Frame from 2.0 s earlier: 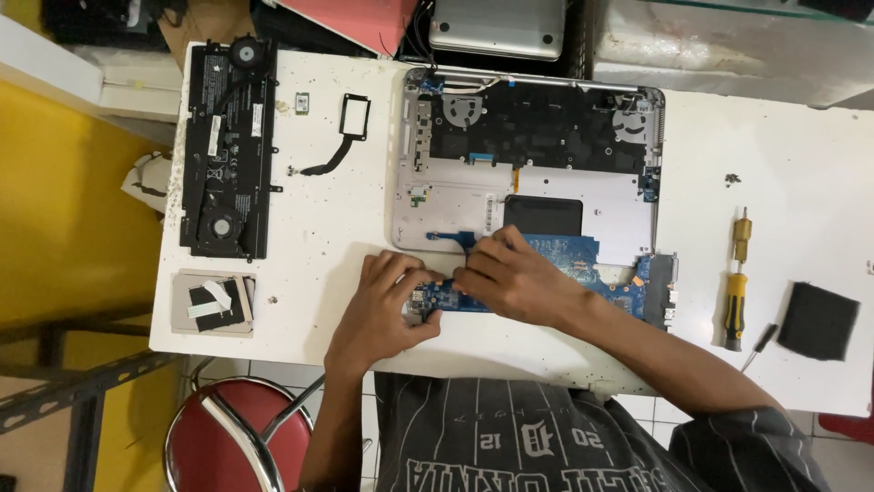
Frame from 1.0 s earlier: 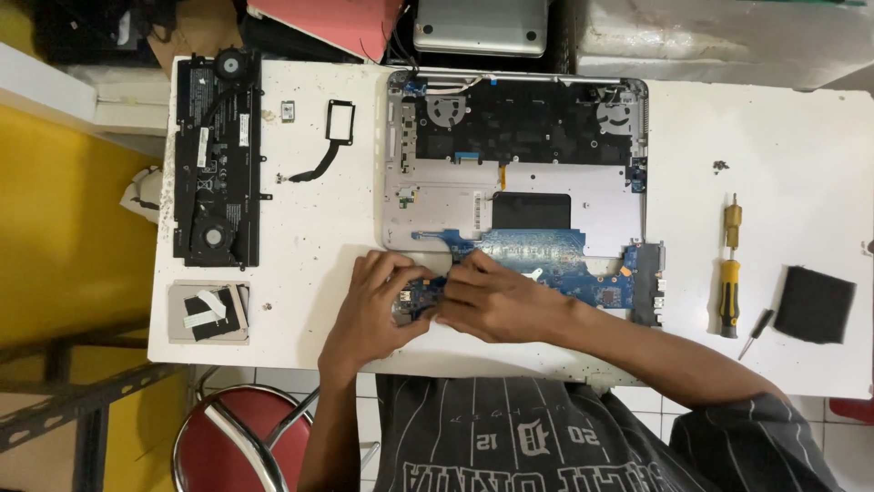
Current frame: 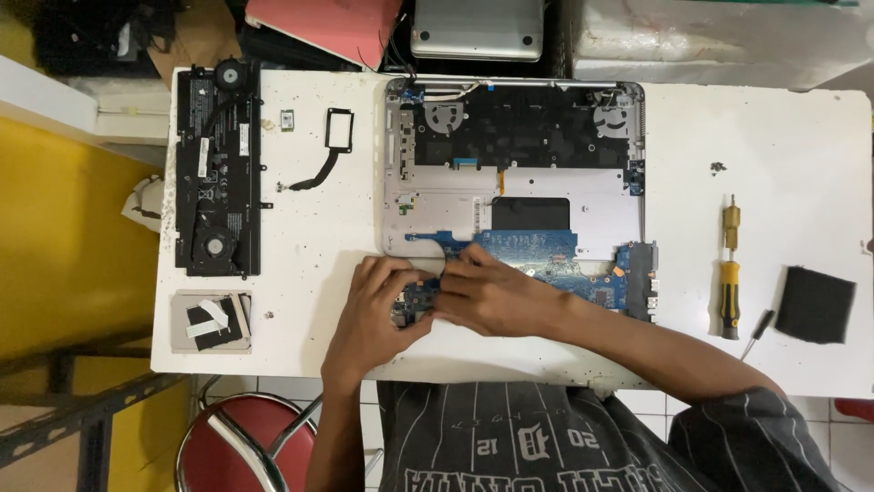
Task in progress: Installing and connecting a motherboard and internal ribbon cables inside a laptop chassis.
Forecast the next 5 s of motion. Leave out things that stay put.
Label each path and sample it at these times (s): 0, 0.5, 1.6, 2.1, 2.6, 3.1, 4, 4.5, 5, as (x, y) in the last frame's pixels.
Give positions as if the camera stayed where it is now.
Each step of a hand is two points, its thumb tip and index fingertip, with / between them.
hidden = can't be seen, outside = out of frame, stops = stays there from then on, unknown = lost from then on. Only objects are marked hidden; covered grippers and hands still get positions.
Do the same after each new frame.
right hand: (434, 311)/(443, 305) (441, 277)/(452, 275) (450, 291)/(456, 287) (451, 260)/(465, 258) (446, 297)/(452, 294) (443, 316)/(453, 313) (451, 260)/(461, 260) (434, 317)/(448, 313) (446, 295)/(457, 293)

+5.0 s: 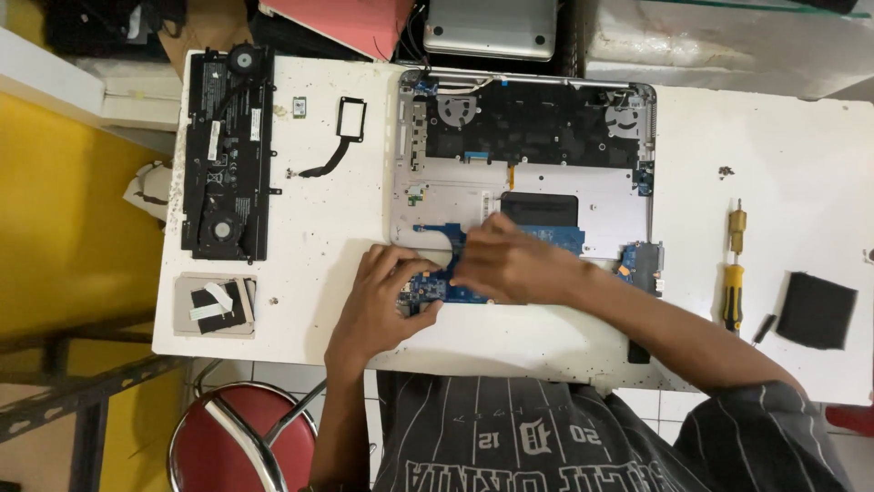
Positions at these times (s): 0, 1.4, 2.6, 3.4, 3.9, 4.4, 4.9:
left hand: (440, 304)/(436, 270) (433, 306)/(435, 271) (448, 305)/(455, 227) (447, 308)/(456, 225) (447, 306)/(458, 224) (460, 307)/(467, 223) (457, 311)/(464, 239)
right hand: (454, 284)/(464, 283) (451, 239)/(459, 231) (471, 241)/(471, 233) (474, 245)/(470, 241) (482, 247)/(483, 245) (475, 292)/(473, 289) (470, 292)/(468, 288)

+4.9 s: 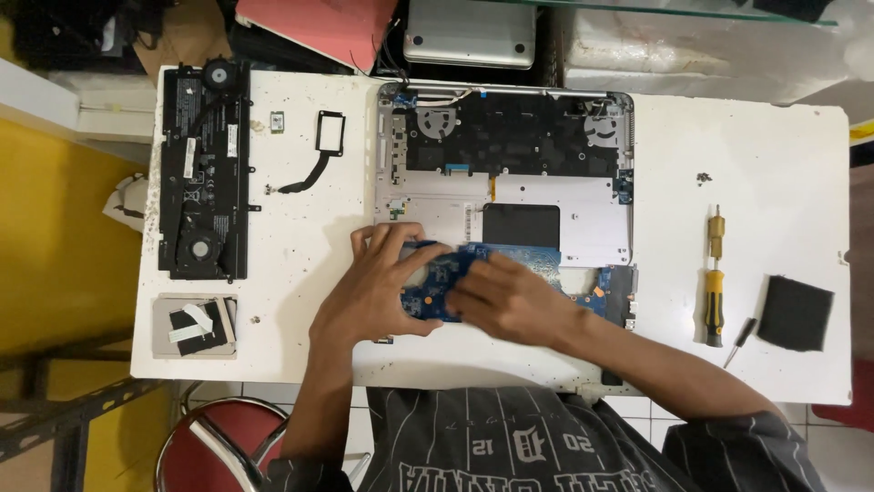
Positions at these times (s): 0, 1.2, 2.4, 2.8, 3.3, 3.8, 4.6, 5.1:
left hand: (439, 326)/(444, 254) (439, 326)/(444, 254) (429, 326)/(438, 252) (439, 330)/(445, 243) (443, 326)/(450, 242) (442, 327)/(447, 243) (441, 329)/(446, 245) (438, 323)/(461, 244)
right hand: (450, 308)/(449, 304) (471, 266)/(470, 261) (454, 301)/(455, 297) (448, 319)/(452, 313) (453, 331)/(455, 324) (448, 323)/(450, 319) (456, 316)/(456, 312) (459, 315)/(462, 309)

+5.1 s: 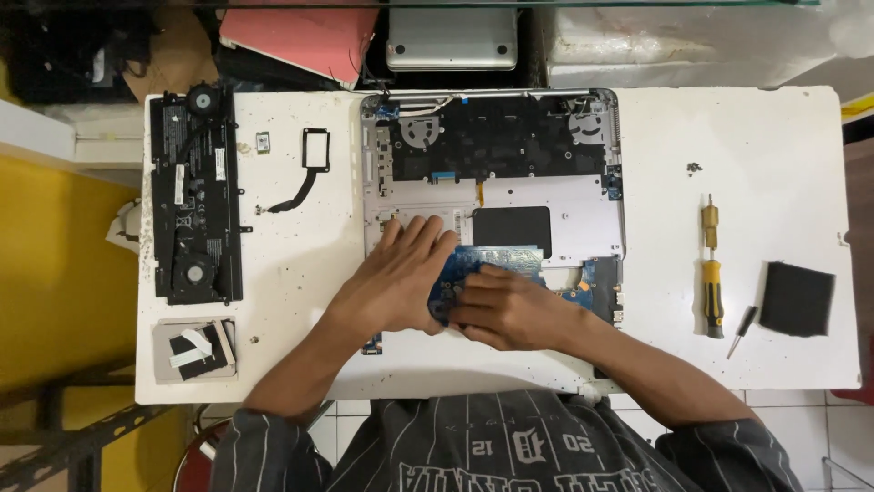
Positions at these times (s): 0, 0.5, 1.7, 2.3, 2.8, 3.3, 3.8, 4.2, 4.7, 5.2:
blue laptop motherboard: (498, 283) (494, 285) (496, 287) (496, 295) (495, 293) (494, 292) (490, 296) (483, 296) (475, 293) (472, 295)
left hand: (432, 334)/(449, 255) (427, 333)/(440, 262) (428, 339)/(444, 257) (428, 338)/(444, 263) (430, 336)/(442, 258) (429, 334)/(443, 259) (456, 343)/(467, 249) (443, 336)/(457, 255) (434, 337)/(449, 257) (431, 339)/(447, 255)
right hand: (450, 326)/(453, 320) (449, 315)/(444, 308) (447, 335)/(452, 331) (447, 303)/(455, 300) (462, 270)/(463, 263) (466, 262)/(469, 256) (469, 276)/(471, 264) (475, 273)/(478, 267) (466, 282)/(466, 279) (467, 262)/(468, 256)

